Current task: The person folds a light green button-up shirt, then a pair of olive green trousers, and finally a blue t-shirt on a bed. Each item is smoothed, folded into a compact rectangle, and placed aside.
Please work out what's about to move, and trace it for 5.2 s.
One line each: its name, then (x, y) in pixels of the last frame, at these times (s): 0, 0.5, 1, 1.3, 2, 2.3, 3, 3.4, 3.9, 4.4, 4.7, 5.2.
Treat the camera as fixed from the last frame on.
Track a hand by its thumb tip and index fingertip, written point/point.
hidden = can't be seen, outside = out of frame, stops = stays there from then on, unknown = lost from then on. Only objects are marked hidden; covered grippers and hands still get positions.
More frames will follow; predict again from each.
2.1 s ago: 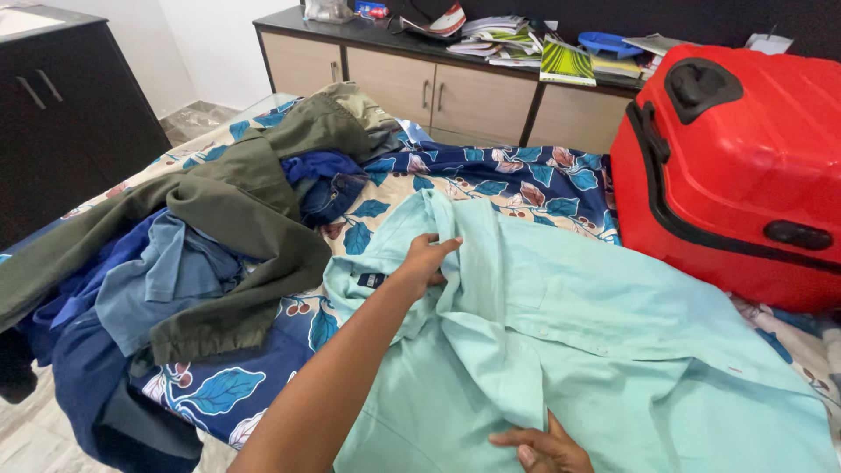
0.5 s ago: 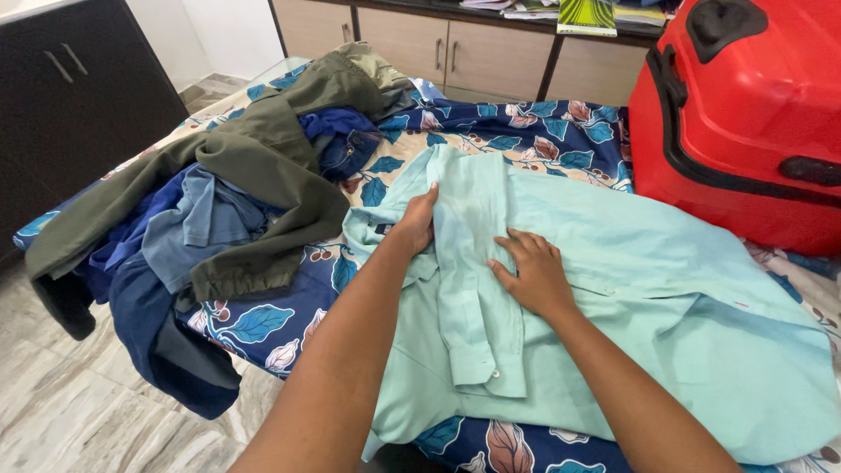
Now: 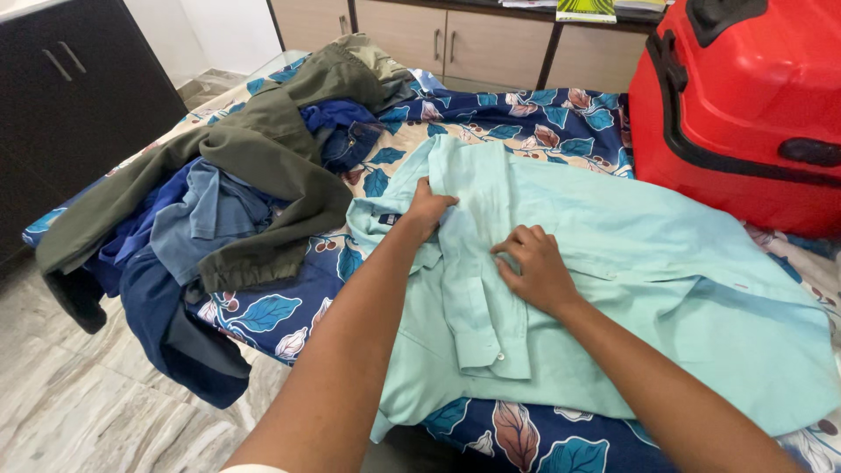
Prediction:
light green button-up shirt: (578, 282) (570, 287) (578, 279) (569, 276) (562, 280) (554, 269) (546, 264) (543, 268) (525, 252) (558, 266) (572, 275) (571, 277)
left hand: (457, 201)/(438, 181) (468, 226)/(468, 177) (476, 252)/(476, 225) (477, 248)/(475, 226) (462, 222)/(447, 240) (467, 236)/(439, 173) (452, 211)/(452, 209) (445, 201)/(426, 171) (449, 206)/(437, 181) (454, 212)/(448, 191) (453, 216)/(449, 195) (456, 221)/(452, 201)
right hand: (500, 265)/(495, 255) (502, 363)/(487, 307) (512, 374)/(476, 332) (502, 368)/(485, 346) (501, 158)/(498, 164) (501, 128)/(499, 117) (482, 228)/(475, 215) (492, 118)/(497, 89) (444, 189)/(453, 157) (554, 219)/(570, 184) (687, 211)/(707, 211) (691, 205)/(703, 208)

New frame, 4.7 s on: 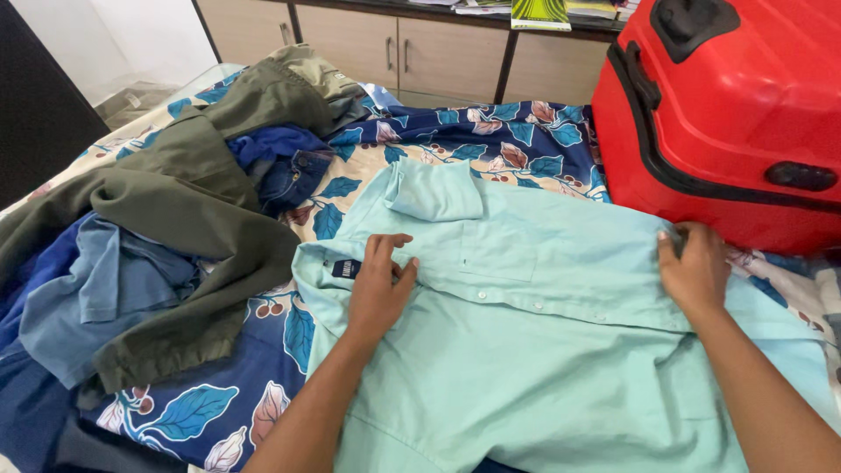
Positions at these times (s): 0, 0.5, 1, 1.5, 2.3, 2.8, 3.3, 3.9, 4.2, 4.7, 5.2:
light green button-up shirt: (552, 315) (551, 317) (560, 322) (532, 329) (526, 339) (528, 336) (518, 334) (530, 334) (528, 332) stops
left hand: (417, 264)/(409, 240) (420, 271)/(414, 247) (467, 288)/(468, 272) (686, 327)/(708, 299) (711, 327)/(686, 327) (711, 317)/(696, 309) (728, 388)/(718, 368) (747, 365)/(740, 349) (726, 357)/(738, 342) (700, 352)/(715, 335) (700, 353)/(710, 332)
right hand: (663, 233)/(682, 230) (667, 226)/(677, 226) (701, 318)/(708, 303) (730, 325)/(739, 307) (715, 351)/(740, 345) (736, 339)/(728, 331) (732, 336)/(716, 313) (766, 229)/(749, 240) (721, 303)/(739, 267) (840, 260)/outside (795, 363)/(818, 361)

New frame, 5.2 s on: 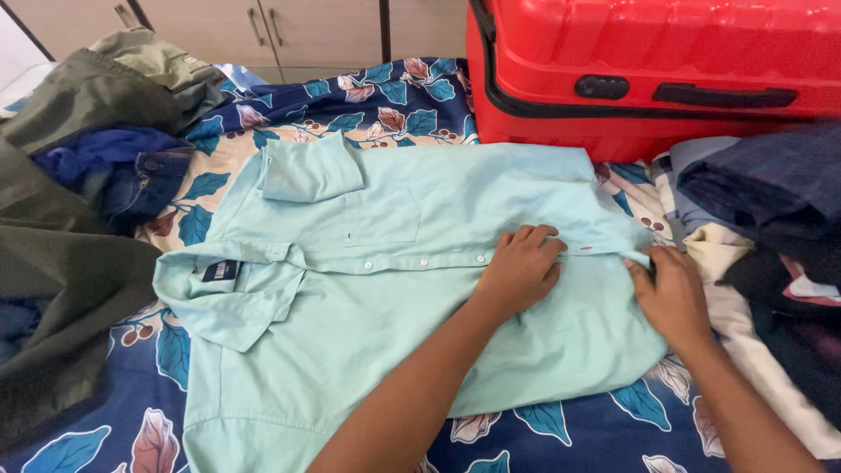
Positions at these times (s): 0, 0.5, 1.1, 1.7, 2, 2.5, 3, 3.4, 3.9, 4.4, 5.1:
light green button-up shirt: (423, 282) (441, 282) (421, 267) (383, 206) (389, 215) (389, 215) (391, 213) (375, 233) (378, 235) (377, 239) (377, 244)
left hand: (557, 271)/(562, 251) (357, 237)/(352, 214) (280, 191)/(237, 143) (222, 88)/(215, 40) (275, 170)/(260, 141) (185, 212)/(196, 194) (221, 253)/(226, 222) (196, 271)/(212, 244) (173, 344)/(161, 306) (136, 447)/(132, 396) outside
right hand: (631, 261)/(648, 256) (666, 270)/(675, 241) (451, 185)/(453, 146) (428, 134)/(431, 99) (392, 189)/(400, 147) (388, 226)/(389, 191) (372, 231)/(365, 198) (228, 440)/(189, 430) (204, 392)/(175, 376) (192, 422)/(181, 369) (207, 376)/(195, 332)

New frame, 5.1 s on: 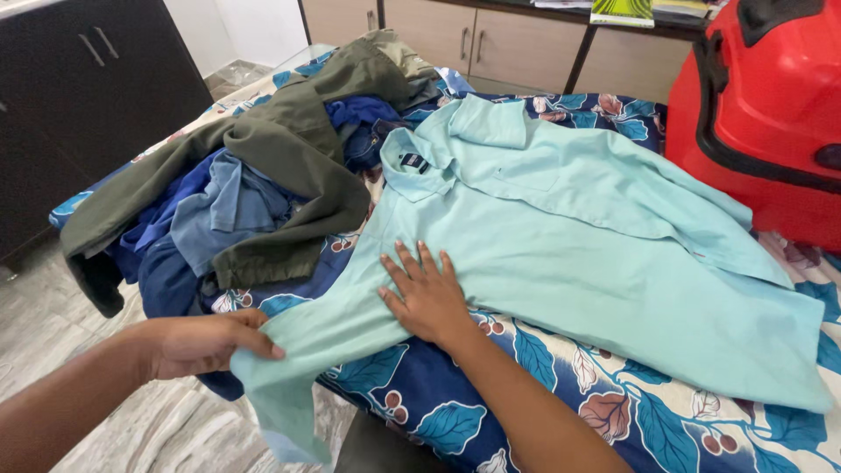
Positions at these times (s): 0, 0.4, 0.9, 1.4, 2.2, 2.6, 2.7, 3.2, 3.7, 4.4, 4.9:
light green button-up shirt: (559, 236) (589, 236) (573, 231) (560, 226) (557, 224) (559, 221) (562, 218) (563, 221) (562, 226) (550, 212) (546, 207)
left hand: (290, 350)/(289, 340) (480, 113)/(472, 87) (458, 245)/(479, 225) (475, 252)/(481, 213) (456, 221)/(455, 186) (459, 223)/(445, 211) (483, 246)/(461, 239) (481, 274)/(484, 266) (476, 284)/(485, 277) (495, 283)/(490, 281) (463, 196)/(453, 211)
right hand: (383, 293)/(384, 256) (390, 300)/(389, 264) (388, 295)/(387, 268) (496, 259)/(491, 258) (690, 110)/(704, 98) (598, 205)/(595, 194) (545, 231)/(541, 221) (588, 211)/(586, 206) (617, 175)/(640, 175) (627, 109)/(644, 86) (486, 215)/(481, 190)

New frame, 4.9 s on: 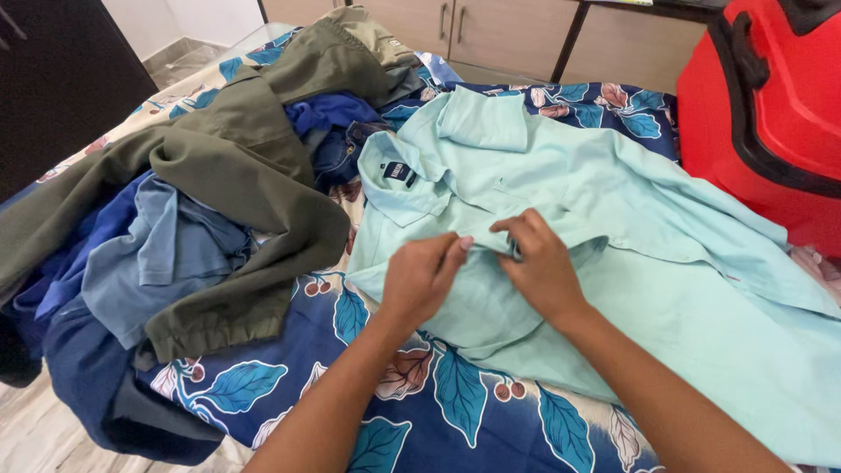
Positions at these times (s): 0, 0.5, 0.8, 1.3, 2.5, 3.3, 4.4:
light green button-up shirt: (578, 256) (583, 266) (580, 268) (587, 264) (597, 274) (611, 301) (641, 454)
left hand: (475, 246)/(461, 260) (508, 324)/(515, 285) (490, 298)/(497, 286) (510, 307)/(512, 298) (491, 293)/(494, 256) (402, 319)/(463, 297) outside
right hand: (500, 259)/(492, 231) (562, 251)/(580, 247) (573, 252)/(603, 234) (578, 241)/(593, 240) (606, 333)/(612, 283) (782, 457)/(741, 401) outside

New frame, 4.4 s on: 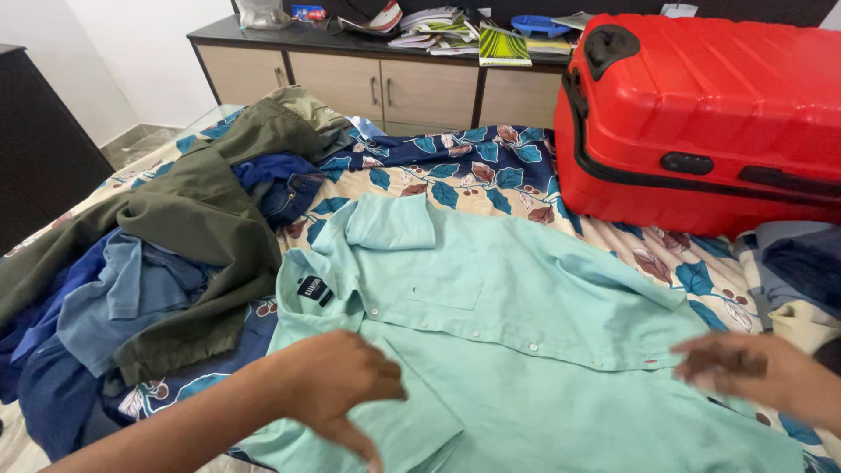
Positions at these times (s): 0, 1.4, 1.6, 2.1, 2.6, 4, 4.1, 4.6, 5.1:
light green button-up shirt: (493, 344) (512, 336) (512, 336) (514, 330) (513, 346) (502, 320) (497, 315) (506, 291) (524, 343)
left hand: (369, 466)/(393, 398) (548, 295)/(552, 275) (547, 296)/(551, 276) (548, 296)/(552, 276) (549, 297)/(553, 279) (380, 230)/(376, 214) (382, 221)/(379, 209) (383, 167)/(388, 140) (340, 293)/(347, 268)
right hand: (700, 385)/(679, 353) (691, 292)/(701, 258) (726, 274)/(714, 259) (720, 310)/(727, 274) (752, 349)/(739, 318) (618, 277)/(629, 260) (623, 269)/(633, 258) (635, 215)/(649, 204) (716, 347)/(721, 324)

